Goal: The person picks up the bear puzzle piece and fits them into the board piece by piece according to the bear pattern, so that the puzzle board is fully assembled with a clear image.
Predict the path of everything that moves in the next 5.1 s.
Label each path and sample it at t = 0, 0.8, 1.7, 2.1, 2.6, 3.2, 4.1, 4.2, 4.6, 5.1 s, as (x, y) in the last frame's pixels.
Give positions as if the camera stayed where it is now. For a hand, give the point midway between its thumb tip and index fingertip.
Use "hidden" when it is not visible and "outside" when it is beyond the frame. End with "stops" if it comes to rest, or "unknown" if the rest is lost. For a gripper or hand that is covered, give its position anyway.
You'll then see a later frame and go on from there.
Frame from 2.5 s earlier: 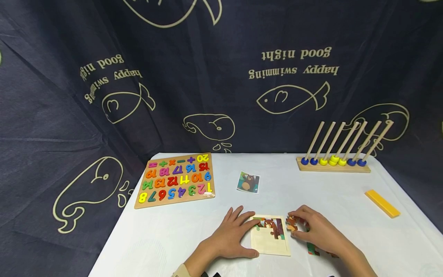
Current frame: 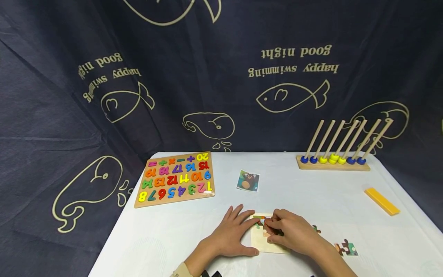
green edge puzzle piece: (316, 229) (316, 229) (316, 229) (316, 229) (316, 229) (312, 230) (304, 227) (299, 227) (286, 229) (272, 231)
right hand: (267, 234) (271, 237) (270, 233) (288, 228) (314, 231) (314, 234) (304, 231) (300, 231) (288, 232) (276, 234)

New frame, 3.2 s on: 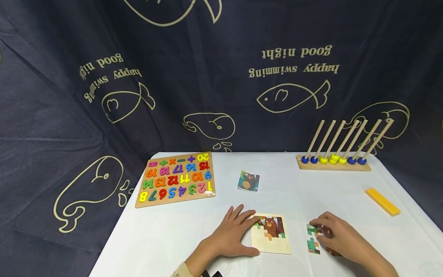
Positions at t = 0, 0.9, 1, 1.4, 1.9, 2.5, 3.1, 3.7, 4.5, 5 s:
green edge puzzle piece: (313, 230) (304, 227) (300, 227) (287, 229) (273, 231) (262, 230) (258, 230) stops
right hand: (314, 234) (305, 231) (301, 231) (289, 232) (276, 234) (264, 233) (261, 234) stops

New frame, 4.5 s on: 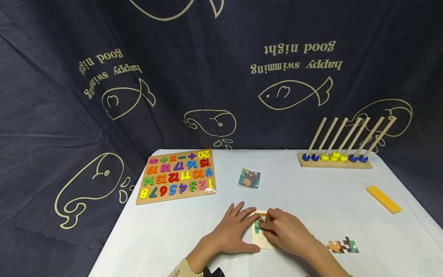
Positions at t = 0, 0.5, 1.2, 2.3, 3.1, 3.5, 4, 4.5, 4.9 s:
teal corner puzzle piece: (314, 244) (314, 244) (314, 244) (314, 244) (314, 244) (314, 244) (314, 244) (312, 242) (303, 236)
right hand: (262, 231) (261, 232) (260, 234) (259, 230) (269, 226) (290, 214) (311, 237) (317, 246) (307, 240)

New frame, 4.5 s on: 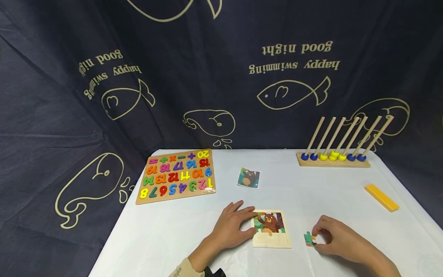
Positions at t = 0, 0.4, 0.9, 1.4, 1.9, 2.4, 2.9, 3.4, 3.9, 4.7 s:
teal corner puzzle piece: (310, 239) (301, 234) (282, 232) (269, 233) (261, 234) (261, 237) stops
right hand: (315, 244) (306, 239) (287, 236) (274, 237) (266, 239) (265, 239) (266, 235) (267, 232) (297, 223) (335, 242)

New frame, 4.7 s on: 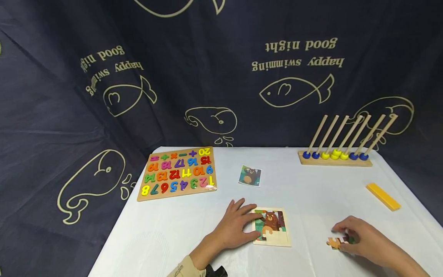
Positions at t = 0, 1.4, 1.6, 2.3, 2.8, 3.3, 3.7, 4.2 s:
orange bear belly puzzle piece: (334, 243) (303, 230) (296, 230) (278, 233) (271, 234) stops
right hand: (337, 241) (310, 234) (302, 232) (283, 234) (279, 239) stops

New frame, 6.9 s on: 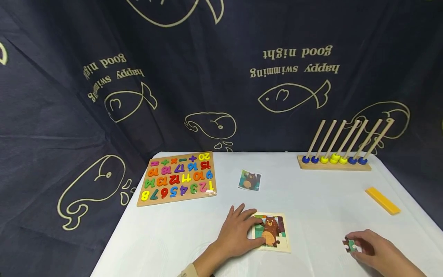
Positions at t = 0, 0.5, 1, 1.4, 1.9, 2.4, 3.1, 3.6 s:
green and brown corner puzzle piece: (351, 245) (340, 241) (321, 239) (311, 239) (296, 239) (283, 239) stops
right hand: (350, 249) (340, 244) (321, 242) (310, 241) (295, 242) (284, 242) stops

